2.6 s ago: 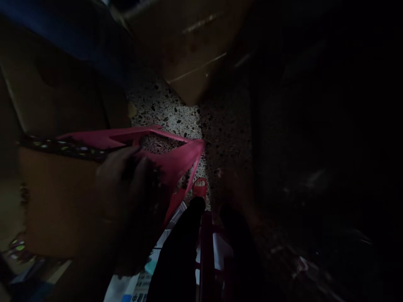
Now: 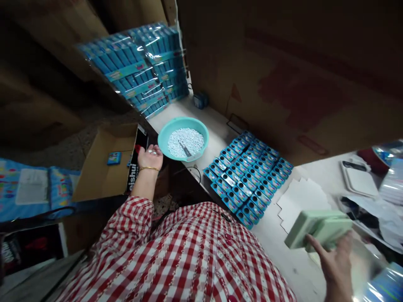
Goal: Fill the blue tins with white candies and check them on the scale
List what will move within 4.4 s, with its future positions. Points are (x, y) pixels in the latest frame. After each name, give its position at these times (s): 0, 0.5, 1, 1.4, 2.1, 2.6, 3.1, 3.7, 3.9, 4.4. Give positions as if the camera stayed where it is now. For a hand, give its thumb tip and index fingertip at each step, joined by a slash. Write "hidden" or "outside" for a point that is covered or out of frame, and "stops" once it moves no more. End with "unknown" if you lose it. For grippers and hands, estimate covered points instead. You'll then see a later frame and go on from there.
pale green digital scale: hidden (220, 157) (204, 140) (200, 147) stops
teal basin of white candies: (183, 139) (181, 137) (175, 126) (172, 118) stops
blue candy tin: (209, 174) (209, 174) (209, 174) (209, 174) (209, 174) (209, 174) (209, 174) (207, 175) (201, 169) (208, 139)
left hand: (145, 146)/(156, 144) (172, 151)/(173, 152) (162, 140)/(162, 138) (170, 126)/(170, 123) (180, 126)/(179, 128) (172, 123)/(174, 121) (176, 126)/(178, 124) (175, 126)/(175, 126) (173, 127)/(173, 127) (169, 127)/(170, 126)

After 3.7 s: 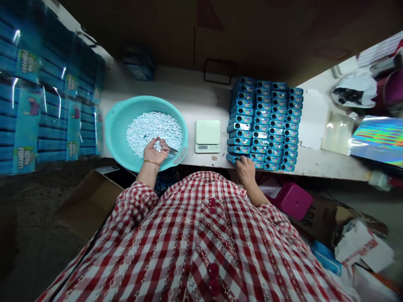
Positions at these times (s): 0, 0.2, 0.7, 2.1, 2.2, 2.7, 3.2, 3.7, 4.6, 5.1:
blue candy tin: (236, 159) (232, 161) (222, 128) (209, 131) stops
handful of white candies: (157, 146) (156, 149) (152, 153) (159, 155) (157, 155) (174, 148) (187, 143) (192, 139) (183, 145) (179, 157)
left hand: (156, 138)/(158, 140) (155, 142)/(156, 143) (150, 146)/(151, 144) (157, 149)/(158, 145) (155, 148)/(156, 145) (173, 142)/(175, 137) (188, 135)/(192, 130) (191, 133)/(194, 128) (183, 140)/(185, 134) (182, 151)/(184, 143)
right hand: (237, 165)/(235, 162) (235, 164)/(233, 163) (224, 133)/(223, 130) (188, 172)/(185, 172) (195, 170)/(192, 169) (194, 150)/(191, 141) (192, 142)/(188, 139) (207, 132)/(202, 131) (209, 131)/(204, 130) (184, 156)/(181, 153)

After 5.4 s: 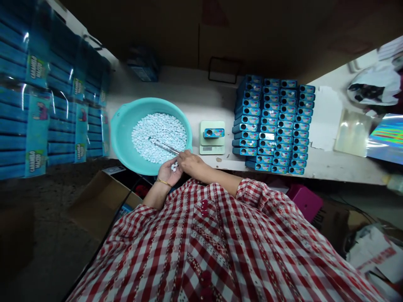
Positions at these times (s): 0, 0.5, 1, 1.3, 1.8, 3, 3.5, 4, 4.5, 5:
handful of white candies: (174, 166) (192, 151) (202, 136) (195, 146) hidden (178, 159) (186, 154) (194, 147) hidden hidden
left hand: (177, 159)/(180, 153) (193, 145)/(196, 138) (203, 132)/(203, 128) (198, 142)/(199, 135) (186, 163)/(188, 153) (177, 147)/(187, 143) (180, 153)/(189, 148) (191, 137)/(200, 139) (187, 132)/(186, 128) (175, 138)/(170, 128)
right hand: (180, 163)/(180, 163) (199, 146)/(194, 145) (211, 131)/(206, 131) (203, 142)/(198, 138) (185, 163)/(182, 162) (183, 161)/(178, 157) (179, 164)/(177, 164) (198, 147)/(193, 146) (212, 133)/(208, 132) (240, 138)/(236, 138)

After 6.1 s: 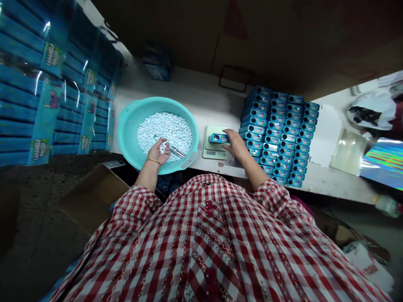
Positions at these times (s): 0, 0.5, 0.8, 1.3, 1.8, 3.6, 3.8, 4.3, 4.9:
blue candy tin: (219, 138) (214, 134) (207, 133) (207, 90) (200, 86) stops
handful of white candies: (163, 148) (176, 143) (187, 139) hidden hidden hidden hidden (187, 149) (175, 161)
left hand: (163, 137)/(165, 141) (174, 138)/(173, 137) (187, 128)/(193, 130) (173, 144)/(171, 143) unknown
right hand: (223, 145)/(222, 132) (218, 141)/(216, 129) (210, 141)/(207, 129) (208, 93)/(210, 85) (244, 124)/(244, 120) unknown

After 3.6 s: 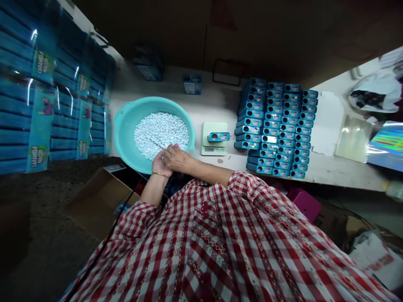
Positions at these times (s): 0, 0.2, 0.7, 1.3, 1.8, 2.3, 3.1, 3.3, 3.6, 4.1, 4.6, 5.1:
blue candy tin: (219, 137) (219, 137) (219, 137) (219, 137) (219, 137) (219, 137) (214, 133) (196, 105) (191, 91) stops
blue candy tin: (246, 145) (246, 145) (246, 145) (246, 145) (246, 145) (246, 145) hidden hidden hidden (245, 145) (216, 140) (215, 136)
handful of white candies: hidden hidden (183, 147) (172, 160) (184, 154) (194, 145) (163, 151) (153, 153) (155, 150) (177, 144) (179, 146) (169, 158)
left hand: (166, 150)/(172, 145) (169, 149)/(176, 144) (181, 141)/(185, 139) (175, 150)/(183, 146) (186, 147)/(188, 144) (195, 139)/(198, 138) (164, 145)/(164, 142) (154, 148)/(154, 144) (156, 146)/(156, 142) (177, 139)/(178, 135) (178, 141)/(180, 137) (168, 151)/(176, 145)

